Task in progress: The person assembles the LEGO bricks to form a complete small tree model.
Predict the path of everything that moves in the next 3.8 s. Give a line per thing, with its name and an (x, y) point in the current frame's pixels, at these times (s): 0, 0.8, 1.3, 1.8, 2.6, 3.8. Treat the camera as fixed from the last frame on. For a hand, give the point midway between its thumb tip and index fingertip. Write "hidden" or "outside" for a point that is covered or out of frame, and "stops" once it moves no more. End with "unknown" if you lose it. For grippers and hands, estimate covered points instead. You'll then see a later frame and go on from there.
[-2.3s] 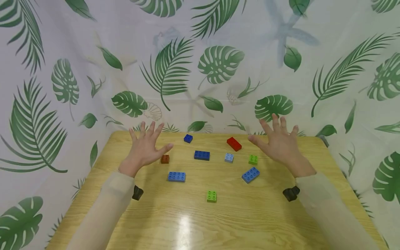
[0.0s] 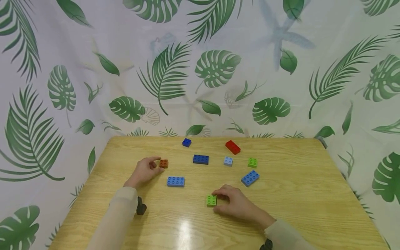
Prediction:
small brown LEGO brick: (164, 164) (164, 163) (173, 162) (189, 171) (204, 186) (211, 197)
left hand: (172, 160) (172, 160) (181, 161) (195, 169) (208, 182) (215, 192)

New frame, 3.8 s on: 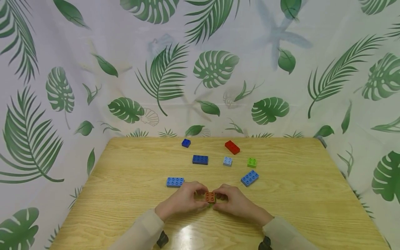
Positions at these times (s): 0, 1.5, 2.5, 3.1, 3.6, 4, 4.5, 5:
small lime green LEGO brick: (252, 162) (252, 162) (252, 162) (252, 162) (252, 163) (252, 162) (239, 164) (222, 179)
right hand: (216, 194) (217, 194) (251, 157) (255, 158) (255, 160) (254, 158) (244, 162) (228, 175)

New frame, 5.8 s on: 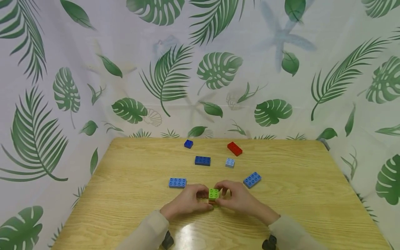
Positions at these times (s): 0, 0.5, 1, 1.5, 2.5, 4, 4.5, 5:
long medium blue LEGO brick: (177, 183) (177, 183) (177, 183) (177, 183) (178, 183) (179, 184) (190, 187) (198, 190)
left hand: (218, 195) (218, 195) (218, 195) (218, 195) (191, 175) (188, 180) (197, 183) (205, 187)

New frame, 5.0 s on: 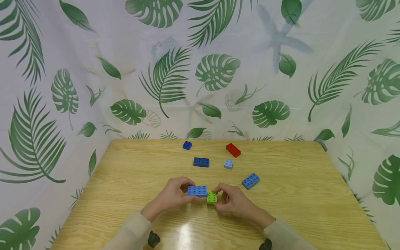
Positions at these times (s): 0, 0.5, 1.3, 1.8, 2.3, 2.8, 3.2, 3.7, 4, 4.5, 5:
left hand: (204, 188) (205, 189) (208, 193) (207, 193) (212, 190) stops
right hand: (218, 194) (218, 194) (218, 193) (213, 191) (213, 190) (213, 192) (213, 192) (213, 192) (214, 190) (240, 175) (251, 173)

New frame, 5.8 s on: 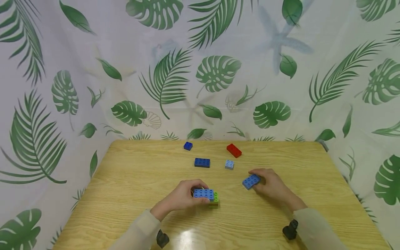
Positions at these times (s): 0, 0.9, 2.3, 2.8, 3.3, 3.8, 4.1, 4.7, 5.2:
long medium blue LEGO brick: (251, 181) (247, 183) (224, 193) stops
right hand: (252, 175) (249, 177) (229, 187) (227, 189) (224, 190) stops

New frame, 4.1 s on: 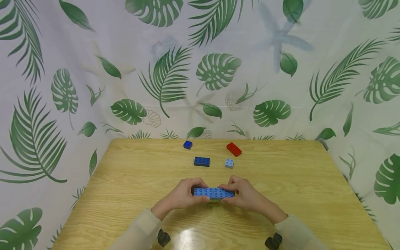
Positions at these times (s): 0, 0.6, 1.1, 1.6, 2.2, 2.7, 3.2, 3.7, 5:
long dark blue LEGO brick: (202, 161) (202, 161) (202, 161) (202, 161) (202, 161) (203, 162) (201, 162) (202, 166) (206, 189)
left hand: (215, 189) (215, 189) (213, 181) (204, 158) (206, 158) (206, 160) (205, 160) (205, 164) (209, 184)

